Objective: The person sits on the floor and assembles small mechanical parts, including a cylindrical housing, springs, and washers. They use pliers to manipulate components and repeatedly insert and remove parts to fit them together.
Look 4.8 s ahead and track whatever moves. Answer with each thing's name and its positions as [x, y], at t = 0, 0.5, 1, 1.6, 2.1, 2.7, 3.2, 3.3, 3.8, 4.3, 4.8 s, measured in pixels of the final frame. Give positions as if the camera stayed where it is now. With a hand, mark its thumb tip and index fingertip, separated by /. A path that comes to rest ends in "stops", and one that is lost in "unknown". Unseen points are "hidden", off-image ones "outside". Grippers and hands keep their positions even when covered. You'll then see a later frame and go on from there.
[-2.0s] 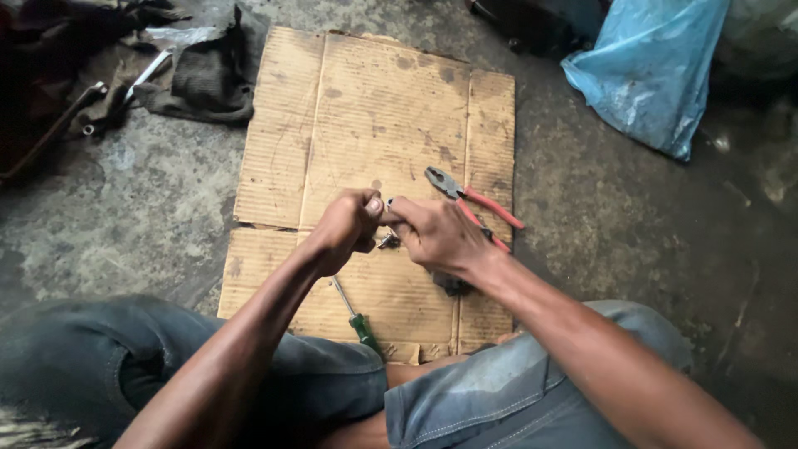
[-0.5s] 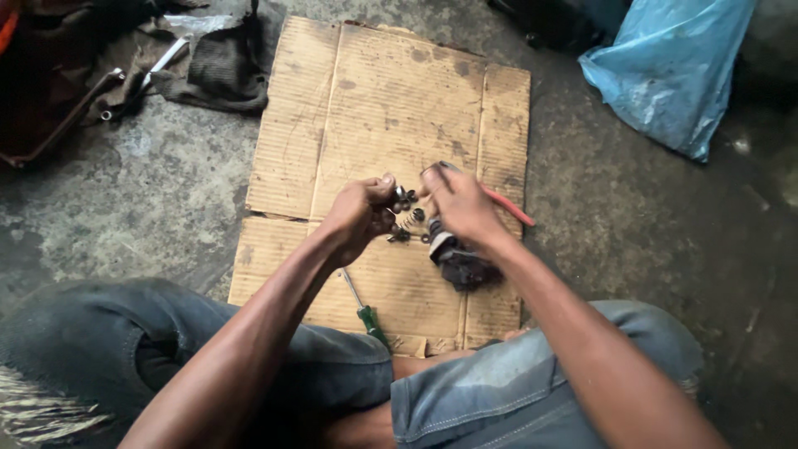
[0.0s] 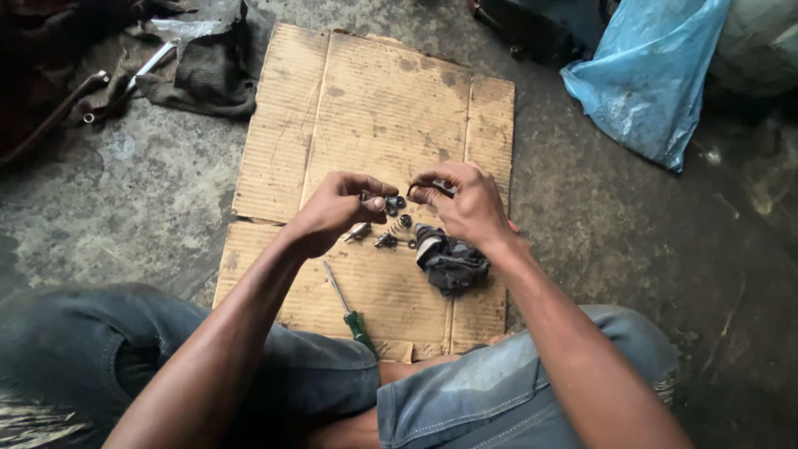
spool-shaped metal piston: [373, 200] [381, 187] [378, 185] [371, 186] [372, 181] [374, 182] [376, 179] [385, 187] [380, 186] [387, 183] [379, 182]
small dark sandpaper scrap: [415, 191] [413, 189] [396, 194] hidden hidden hidden hidden [407, 186] [427, 171] [411, 185] [401, 188]
left hand: [382, 204]/[396, 192] [380, 190]/[381, 174] [376, 192]/[383, 173] [379, 193]/[385, 177] [381, 199]/[380, 172] [381, 202]/[380, 175] [382, 197]/[384, 173] [377, 194]/[383, 183] [382, 188]/[385, 178] [381, 174]/[389, 170] [379, 188]/[385, 177]
right hand: [414, 193]/[415, 179] [411, 187]/[403, 177] [401, 186]/[394, 178] [397, 196]/[382, 186] [390, 193]/[383, 186] [401, 191]/[396, 182] [394, 203]/[387, 192] [403, 188]/[397, 177] [427, 169]/[425, 159] [410, 181]/[408, 167] [400, 179]/[398, 170]

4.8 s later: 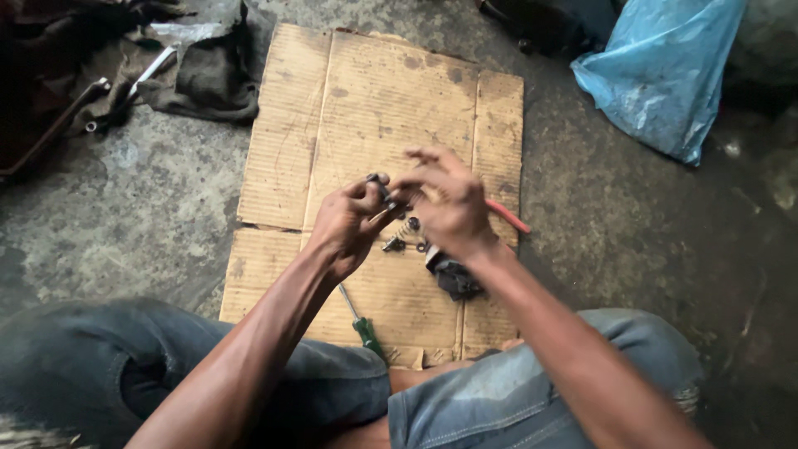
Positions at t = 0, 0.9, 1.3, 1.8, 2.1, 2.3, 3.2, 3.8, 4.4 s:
small dark sandpaper scrap: [403, 196] hidden hidden hidden hidden hidden hidden hidden [435, 179]
left hand: [380, 195]/[386, 184] [390, 203]/[396, 176] [391, 193]/[393, 180] [388, 208]/[390, 186] [391, 200]/[392, 186] [389, 191]/[393, 185] [391, 201]/[393, 182] [387, 189]/[396, 181] [385, 179]/[395, 172]
right hand: [402, 186]/[399, 177] [407, 195]/[391, 195] [421, 188]/[398, 184] [400, 195]/[386, 192] [402, 192]/[391, 185] [406, 186]/[400, 177] [412, 195]/[400, 182] [406, 190]/[399, 179] [431, 176]/[429, 166]

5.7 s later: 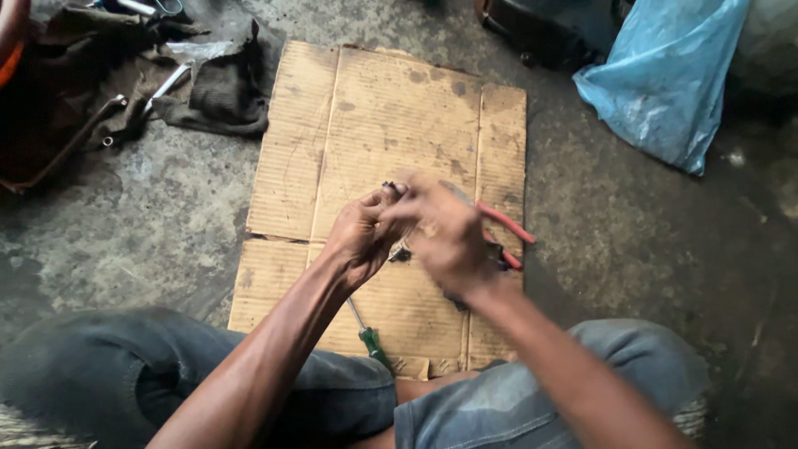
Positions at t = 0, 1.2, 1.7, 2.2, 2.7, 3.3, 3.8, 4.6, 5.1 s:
right hand: [420, 206]/[403, 195] [434, 194]/[423, 179] [405, 203]/[400, 195] [401, 192]/[400, 185] [407, 205]/[403, 198] [413, 195]/[411, 186] [404, 202]/[398, 192] [424, 215]/[399, 196] [413, 203]/[404, 191]

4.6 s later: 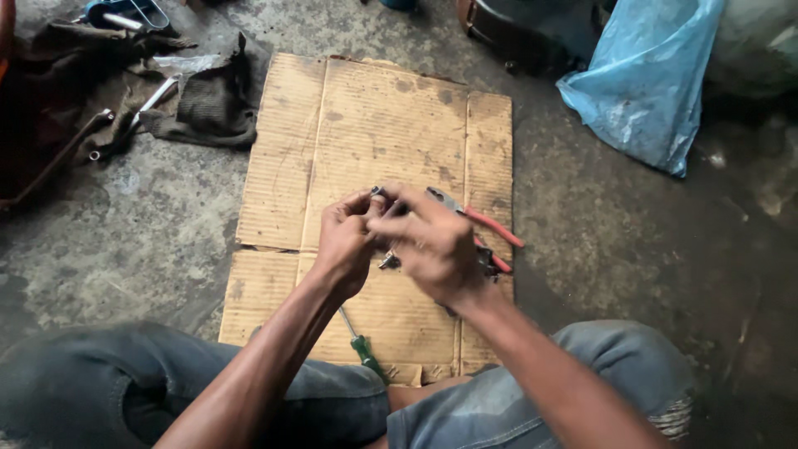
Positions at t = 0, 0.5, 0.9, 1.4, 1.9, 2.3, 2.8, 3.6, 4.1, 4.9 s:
small dark sandpaper scrap: hidden hidden hidden [426, 198] [409, 212] [403, 205] hidden hidden hidden hidden
left hand: [384, 195]/[393, 201] [382, 206]/[389, 199] [383, 211]/[390, 194] [376, 197]/[394, 184] [380, 203]/[389, 186] [380, 214]/[382, 192] [388, 221]/[394, 193] [380, 223]/[381, 193] [391, 212]/[395, 182] [385, 214]/[390, 192]
right hand: [412, 224]/[386, 206] [402, 212]/[391, 201] [397, 216]/[389, 206] [428, 197]/[430, 185] [407, 209]/[407, 197] [410, 206]/[392, 203] [425, 220]/[395, 204] [399, 207]/[396, 196] [391, 213]/[391, 201] [404, 205]/[403, 197]

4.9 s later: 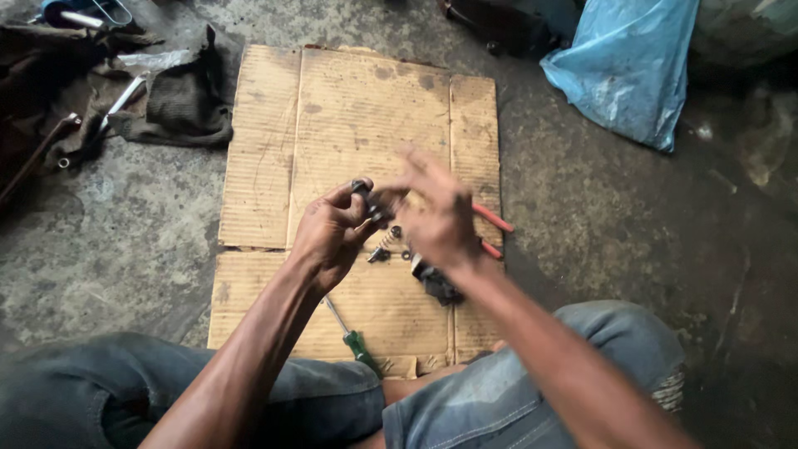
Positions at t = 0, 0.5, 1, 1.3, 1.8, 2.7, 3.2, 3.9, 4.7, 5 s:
spool-shaped metal piston: [367, 198] [372, 199] [364, 195] [367, 205] [362, 203] [381, 210] [371, 213] [369, 204] stops
small dark sandpaper scrap: hidden [394, 198] [397, 194] [399, 191] [403, 191] [411, 190] [380, 206] [372, 205] hidden hidden
left hand: [365, 210]/[369, 187] [365, 203]/[369, 187] [370, 206]/[379, 179] [366, 206]/[372, 186] [369, 198]/[377, 179] [378, 233]/[389, 195] [359, 191]/[371, 193] [360, 197]/[372, 190] [360, 199]/[374, 189] [362, 207]/[372, 194]
right hand: [381, 199]/[379, 191] [392, 197]/[390, 184] [389, 213]/[371, 200] [405, 187]/[405, 173] [374, 226]/[364, 217] [410, 186]/[408, 175] [384, 206]/[380, 198] [374, 208]/[371, 190] [367, 219]/[366, 209] [377, 229]/[363, 215]

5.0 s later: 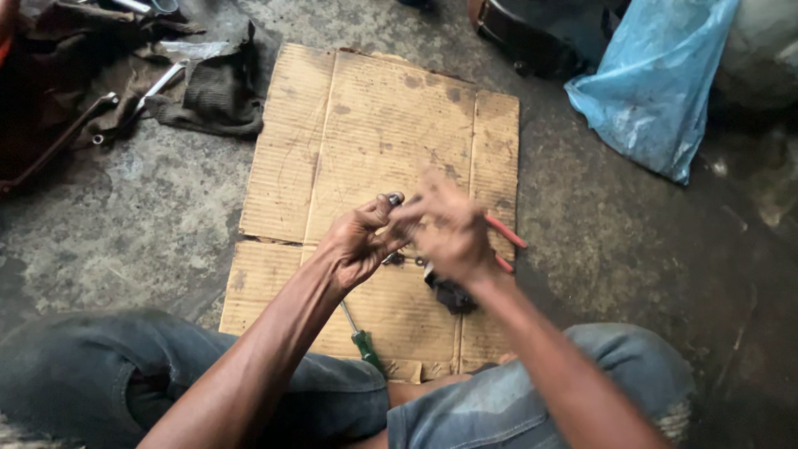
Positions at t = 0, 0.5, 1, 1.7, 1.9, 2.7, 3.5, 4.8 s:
left hand: [387, 210]/[397, 198] [388, 221]/[394, 196] [386, 196]/[404, 193] [382, 192]/[396, 196] [385, 200]/[397, 199] [388, 199]/[401, 199] [376, 193]/[394, 177] [384, 192]/[395, 202]
right hand: [404, 232]/[393, 217] [404, 226]/[394, 211] [424, 208]/[427, 190] [396, 233]/[392, 222] [400, 238]/[391, 228] [409, 228]/[405, 219] [433, 203]/[432, 194] [412, 218]/[392, 219]

